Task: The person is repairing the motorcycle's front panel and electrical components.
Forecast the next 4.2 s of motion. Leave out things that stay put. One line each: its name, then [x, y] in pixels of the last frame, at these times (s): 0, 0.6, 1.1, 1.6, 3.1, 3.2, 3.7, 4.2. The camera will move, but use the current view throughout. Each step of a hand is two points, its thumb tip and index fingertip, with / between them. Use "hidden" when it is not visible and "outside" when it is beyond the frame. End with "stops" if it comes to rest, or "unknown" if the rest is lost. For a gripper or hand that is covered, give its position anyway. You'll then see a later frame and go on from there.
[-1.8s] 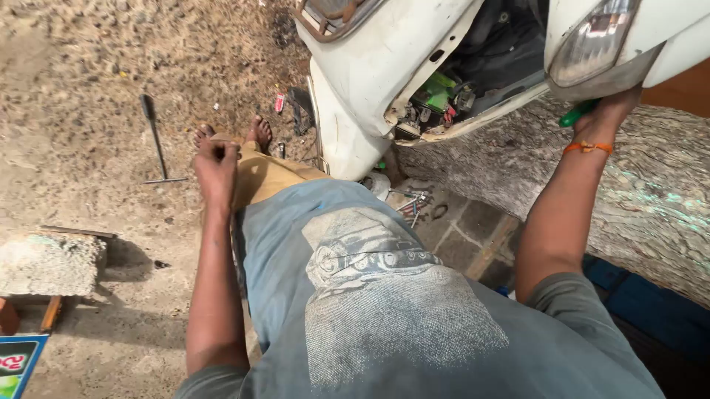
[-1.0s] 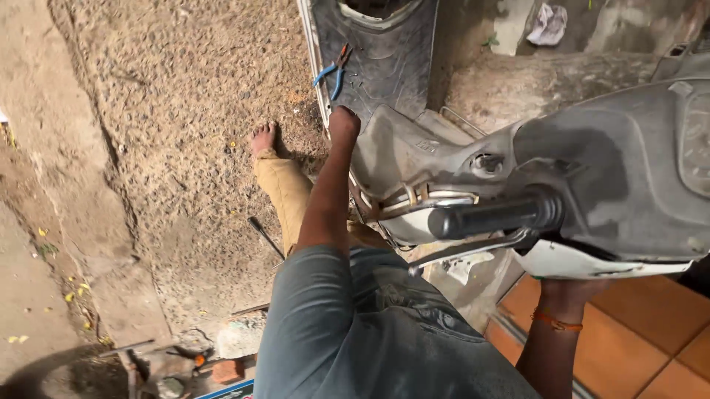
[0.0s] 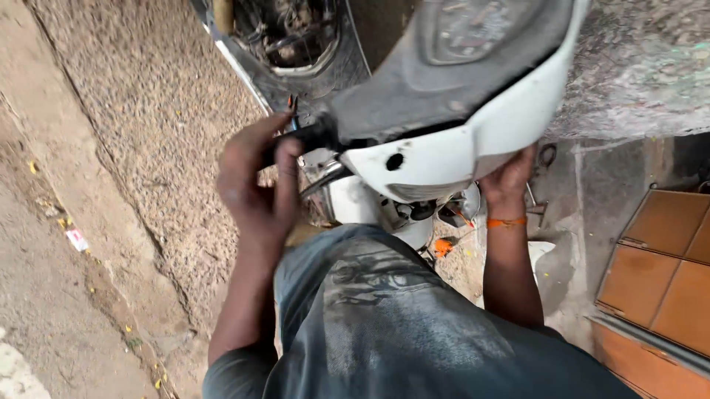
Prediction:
green-handled screwdriver: hidden [493, 158] [477, 170] hidden [536, 205] [573, 213] [533, 260] [404, 258]
white headlight cover panel: [477, 144] [460, 83] [477, 114] [478, 156] [452, 180] [495, 192] [468, 188] [468, 188]
scooter handlebar with grey speedometer housing: [455, 67] [425, 27] stops
left hand: [293, 140]/[281, 120] [464, 139]/[443, 91] [488, 181]/[478, 147] [495, 194]/[474, 163] [466, 256]/[445, 286] [468, 256]/[449, 286] [488, 305]/[481, 252] [379, 269]/[384, 263]
right hand: [536, 135]/[515, 114] [558, 109]/[519, 86] [538, 104]/[506, 88] [486, 132]/[467, 121] [548, 197]/[534, 197] [588, 209]/[568, 201] [561, 270]/[515, 260] [455, 140]/[445, 124]

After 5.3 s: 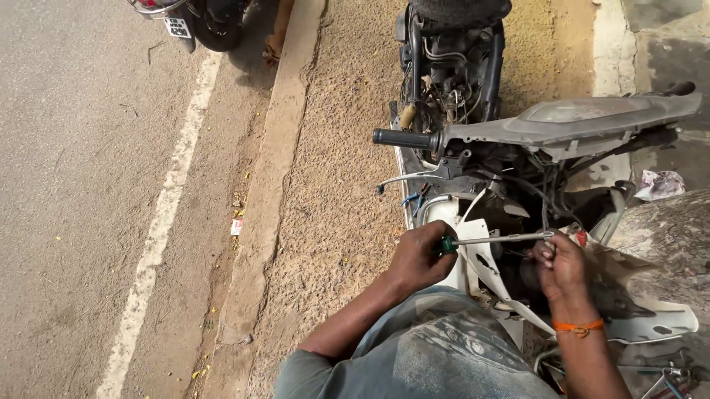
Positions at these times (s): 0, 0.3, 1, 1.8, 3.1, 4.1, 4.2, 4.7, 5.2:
green-handled screwdriver: [488, 241] [502, 234] [532, 242] [577, 196] [540, 216] [517, 231] [517, 223] [559, 216] [562, 206]
left hand: [453, 249]/[450, 242] [458, 249]/[454, 238] [477, 255]/[473, 242] [530, 209]/[539, 200] [515, 235]/[511, 222] [509, 238]/[508, 222] [498, 230]/[497, 227] [538, 229]/[538, 218] [540, 213]/[540, 206]
right hand: [552, 233]/[552, 245] [548, 225]/[536, 233] [549, 235]/[541, 244] [530, 243]/[520, 236] [517, 245]/[508, 247] [638, 265]/[609, 248] [668, 251]/[639, 235] [611, 233]/[595, 232] [623, 209]/[613, 218]

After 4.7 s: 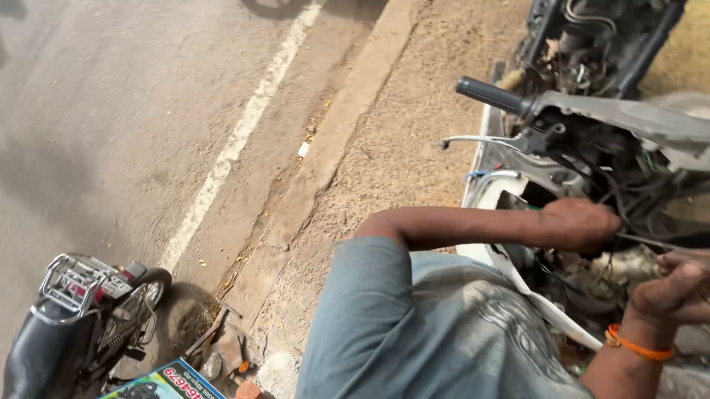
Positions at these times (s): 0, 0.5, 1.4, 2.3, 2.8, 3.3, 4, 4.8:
green-handled screwdriver: [627, 237] [635, 227] [617, 222] [613, 240] [614, 238] [619, 185] [621, 319] [566, 280]
white headlight cover panel: [593, 290] [593, 290] [593, 290] [593, 290] [593, 290] [593, 290] [593, 290] [631, 303]
left hand: [597, 244]/[601, 233] [605, 228]/[609, 221] [570, 237]/[596, 240] [631, 258]/[622, 261] [624, 250]/[612, 257] [637, 188]/[624, 202] [516, 137]/[540, 128] [542, 260]/[562, 265]
right hand: [686, 268]/[666, 264] [708, 257]/[690, 264] outside [631, 271]/[624, 275] [623, 262]/[619, 278] [647, 283]/[639, 284] [572, 312]/[571, 290] [583, 321]/[596, 298]

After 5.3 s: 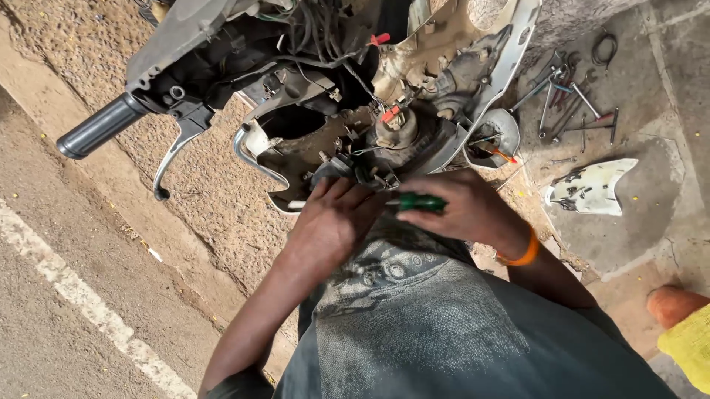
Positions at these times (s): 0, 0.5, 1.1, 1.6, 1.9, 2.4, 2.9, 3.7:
green-handled screwdriver: [383, 203] [444, 143] [396, 128] [429, 165] [417, 159] [478, 180] [422, 193] [462, 232]
white headlight cover panel: [405, 131] [403, 134] [395, 134] [396, 137] [392, 153] [397, 149] [408, 144] [466, 178]
left hand: [382, 213]/[385, 196] [364, 204]/[366, 171] [368, 204]/[368, 179] [370, 200]/[369, 181] [370, 211]/[373, 200] [388, 205]/[376, 196] [393, 201]/[379, 185] [334, 164]/[325, 158]
right hand: [402, 217]/[403, 196] [469, 160]/[472, 144] [431, 137]/[441, 140] [446, 189]/[447, 174] [432, 193]/[435, 173] [460, 183]/[471, 161] [426, 200]/[434, 185] [464, 231]/[476, 227]

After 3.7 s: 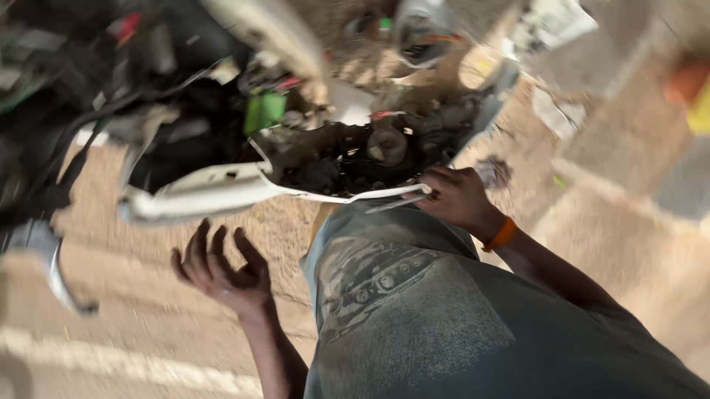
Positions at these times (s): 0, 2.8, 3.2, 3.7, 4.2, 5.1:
green-handled screwdriver: [408, 201] hidden hidden [446, 125] [442, 107] [423, 91]
white headlight cover panel: [386, 142] hidden outside stops
scooter handlebar with grey speedometer housing: [55, 100] [55, 100] [55, 100] [55, 100] [55, 100] outside
left hand: [239, 232]/[228, 231] [302, 54]/[285, 50] [270, 118]/[258, 117] [305, 147]/[265, 126] [287, 98]/[261, 89] outside

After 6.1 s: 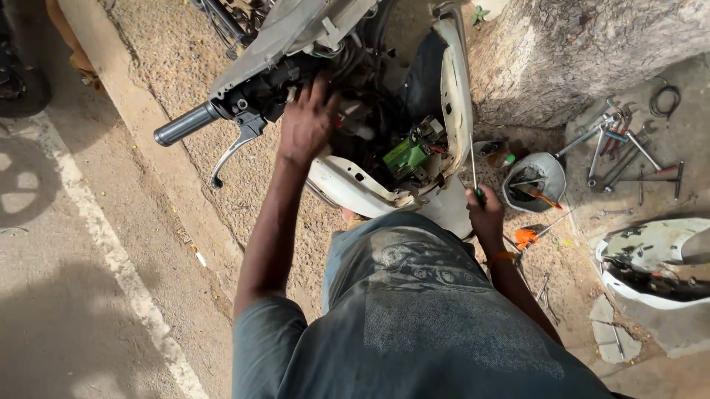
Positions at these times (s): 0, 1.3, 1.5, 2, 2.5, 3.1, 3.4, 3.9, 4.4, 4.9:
green-handled screwdriver: [476, 180] [414, 151] [406, 145] [408, 202] [356, 174] [362, 178] [365, 180] [382, 181] [403, 137] [405, 135]
scooter handlebar with grey speedometer housing: [311, 39] [278, 42] stops
left hand: [328, 107]/[335, 95] [298, 132]/[300, 106] [331, 148]/[335, 125] [378, 201]/[390, 178] [322, 163]/[330, 155] [332, 166]/[342, 161] [332, 166]/[342, 160] [374, 171]/[381, 165] [397, 124]/[399, 110] [400, 118]/[401, 114]
right hand: [467, 193]/[470, 191] [427, 179]/[426, 166] [423, 175]/[422, 162] [412, 210]/[412, 192] [406, 209]/[408, 186] [400, 210]/[402, 185] [405, 212]/[406, 186] [409, 206]/[406, 196] [419, 164]/[417, 148] [430, 159]/[422, 150]

